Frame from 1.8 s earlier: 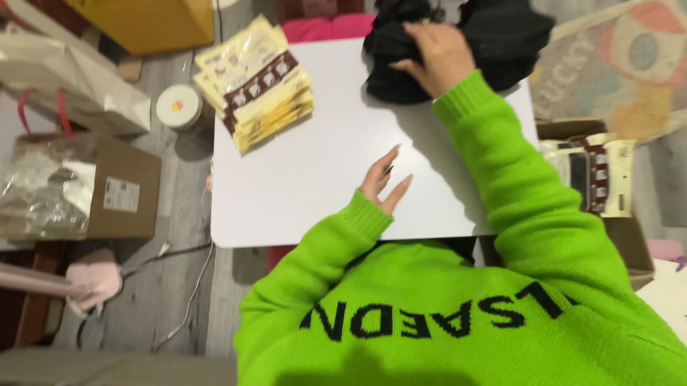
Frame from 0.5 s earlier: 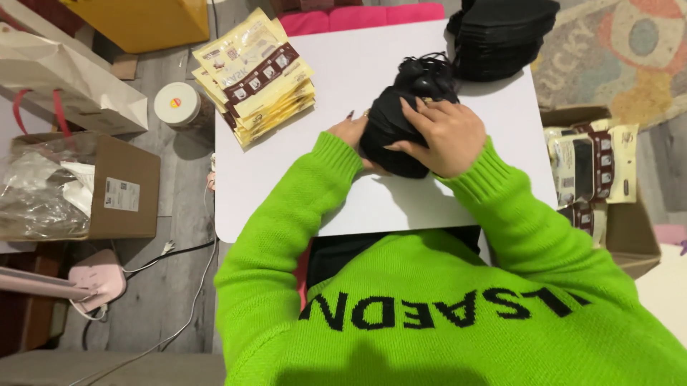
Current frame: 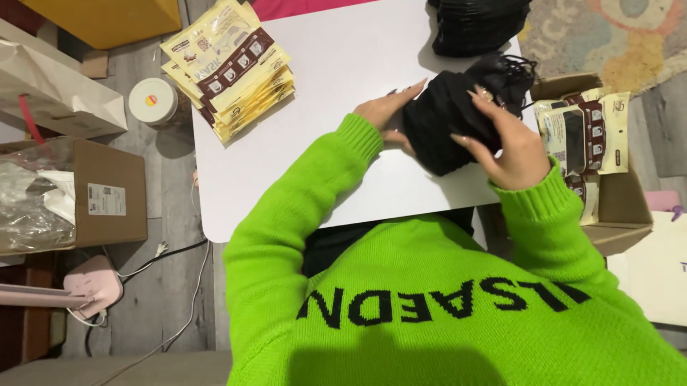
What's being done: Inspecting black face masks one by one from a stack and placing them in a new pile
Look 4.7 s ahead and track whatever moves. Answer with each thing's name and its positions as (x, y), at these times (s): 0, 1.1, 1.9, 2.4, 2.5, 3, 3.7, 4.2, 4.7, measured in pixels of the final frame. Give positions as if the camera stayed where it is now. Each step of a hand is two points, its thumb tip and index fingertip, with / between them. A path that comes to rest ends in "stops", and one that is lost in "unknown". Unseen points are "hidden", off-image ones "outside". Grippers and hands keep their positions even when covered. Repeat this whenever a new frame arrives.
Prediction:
tall stack of black face masks: (462, 116) (469, 95) (472, 90) (476, 95) (476, 95) (475, 93) (460, 97) (472, 95) (472, 95)
black face mask: hidden hidden hidden hidden hidden hidden (495, 65) (520, 69) (385, 154)
left hand: (406, 150)/(415, 91) (450, 163)/(418, 69) (436, 152)/(408, 60) (442, 149)/(418, 67) (443, 148)/(420, 67) (444, 150)/(422, 69) (424, 138)/(398, 88) (399, 147)/(355, 87) (358, 132)/(377, 129)
right hand: (459, 140)/(474, 99) (473, 111)/(486, 74) (491, 111)/(511, 80) (496, 116)/(507, 91) (496, 117)/(504, 94) (501, 115)/(497, 92) (498, 119)/(503, 90) (526, 106)/(524, 95) (390, 191)/(375, 184)

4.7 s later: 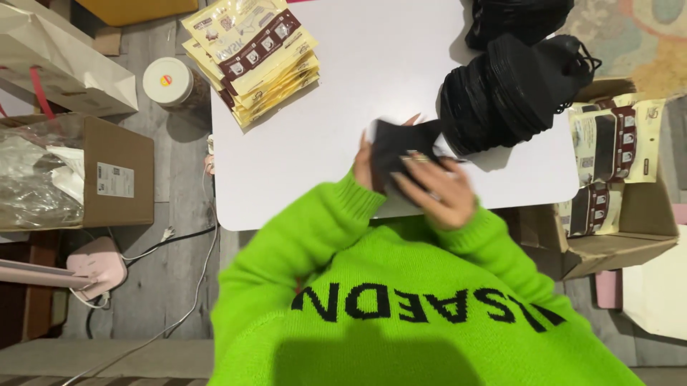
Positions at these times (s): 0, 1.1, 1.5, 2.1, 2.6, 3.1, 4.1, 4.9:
black face mask: (406, 150) (396, 153) (395, 152) (392, 152) (365, 153) hidden hidden hidden
black face mask: hidden (553, 78) (554, 77) (572, 78) (387, 137) (383, 144) (383, 145) (390, 151)
left hand: (377, 126)/(396, 124) (378, 149)/(384, 140) (372, 149)/(377, 134) (369, 149)/(376, 137) (367, 149)/(365, 137) (354, 139)/(364, 135) (362, 147)/(366, 141) (366, 154)/(370, 139)
right hand: (415, 189)/(398, 181) (538, 125)/(563, 101) (526, 123)/(550, 109) (528, 148)/(517, 148) (385, 172)/(384, 168) (378, 186)/(378, 181) (373, 199)/(369, 185) (527, 117)/(542, 102)

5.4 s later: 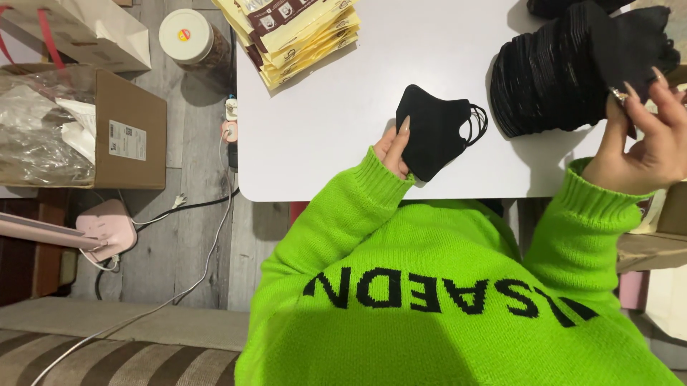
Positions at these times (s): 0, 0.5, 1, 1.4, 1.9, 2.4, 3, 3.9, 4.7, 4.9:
black face mask: (633, 51) (470, 107) (436, 113) (433, 116) (431, 117) (428, 117) (433, 129) (433, 129) (408, 122) (409, 120)
black face mask: hidden hidden hidden hidden hidden hidden hidden (619, 52) (442, 118) (440, 118)
left hand: (408, 125)/(416, 118) (409, 125)/(408, 113) (408, 105)/(402, 105) (403, 107)/(401, 109) (400, 109)/(401, 108) (403, 114)/(398, 110) (404, 130)/(407, 115) (404, 131)/(407, 114) (400, 117)/(399, 114) (401, 118)/(405, 114)
right hand: (618, 90)/(632, 94) (464, 143)/(464, 146) (426, 154)/(418, 140) (419, 165)/(415, 143) (411, 178)/(403, 147) (412, 172)/(403, 147) (566, 133)/(592, 104) (598, 101)/(625, 86) (437, 157)/(418, 153) (436, 159)/(416, 154)

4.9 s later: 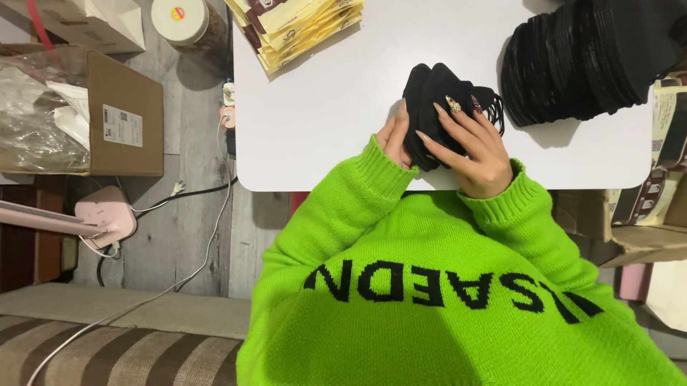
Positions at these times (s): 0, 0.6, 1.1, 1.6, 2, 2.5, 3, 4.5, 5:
black face mask: (449, 105) (445, 109) (448, 109) (443, 112) (443, 120) (444, 120) (444, 119) hidden hidden
black face mask: hidden hidden hidden hidden hidden (657, 40) (656, 44) (448, 115) (445, 121)
left hand: (407, 105)/(411, 101) (414, 107)/(418, 94) (415, 111)/(420, 97) (416, 117)/(419, 102) (416, 117)/(419, 100) (416, 116)/(425, 100) (416, 118)/(423, 98) (415, 111)/(422, 96) (403, 122)/(406, 96)
right hand: (443, 150)/(422, 144) (437, 156)/(417, 150) (417, 186)/(421, 139) (420, 178)/(435, 131) (615, 99)/(674, 80) (621, 93)/(651, 73) (628, 98)/(662, 91) (439, 162)/(421, 158) (450, 150)/(427, 142)

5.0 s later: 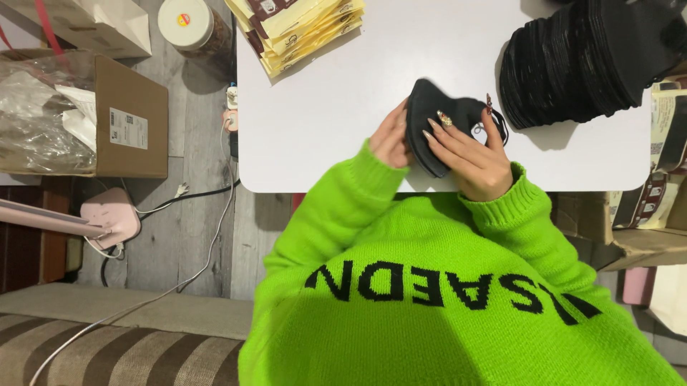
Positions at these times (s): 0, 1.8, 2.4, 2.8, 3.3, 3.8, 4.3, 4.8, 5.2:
jar with white lid: (191, 27) outside outside (190, 14) outside outside outside (186, 12) (193, 19)
left hand: (401, 126)/(405, 100) outside outside (219, 32)/outside outside outside outside (215, 18)/outside (222, 23)/(134, 22)
right hand: (446, 152)/(424, 144) (457, 126)/(429, 117) (416, 160)/(425, 114) (416, 153)/(423, 122) (466, 134)/(495, 98) (488, 110)/(491, 78) (484, 121)/(489, 94) (480, 135)/(490, 109) (474, 140)/(482, 114)

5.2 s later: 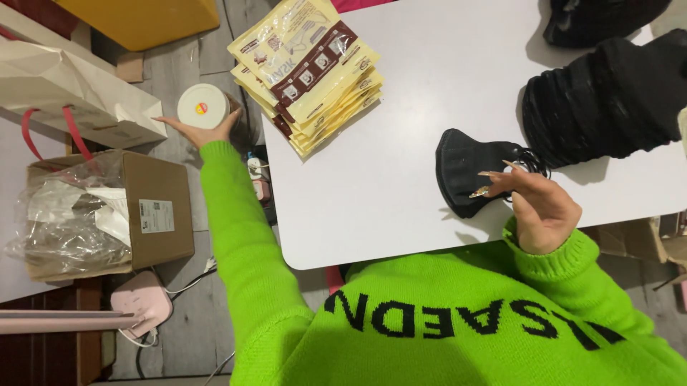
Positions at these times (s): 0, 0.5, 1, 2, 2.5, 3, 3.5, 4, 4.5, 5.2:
jar with white lid: (209, 110) (207, 111) (204, 110) (165, 79) (175, 81) (184, 82) (185, 81) (195, 92) (200, 95) (193, 101)
left hand: (232, 103)/(151, 118) (226, 103)/(178, 117) (235, 111)/(154, 113) (190, 75)/(102, 65) (202, 76)/(132, 79) (212, 79)/(129, 75) (212, 72)/(129, 80) (227, 95)/(145, 77) (226, 94)/(143, 83) (213, 87)/(132, 107)
right hand: (514, 195)/(517, 170) (508, 202)/(500, 187) (507, 197)/(496, 184) (503, 195)/(492, 182) (506, 202)/(498, 192) (514, 195)/(504, 187) (520, 196)/(506, 193) (518, 185)/(505, 188) (519, 186)/(505, 182) (533, 189)/(519, 188)

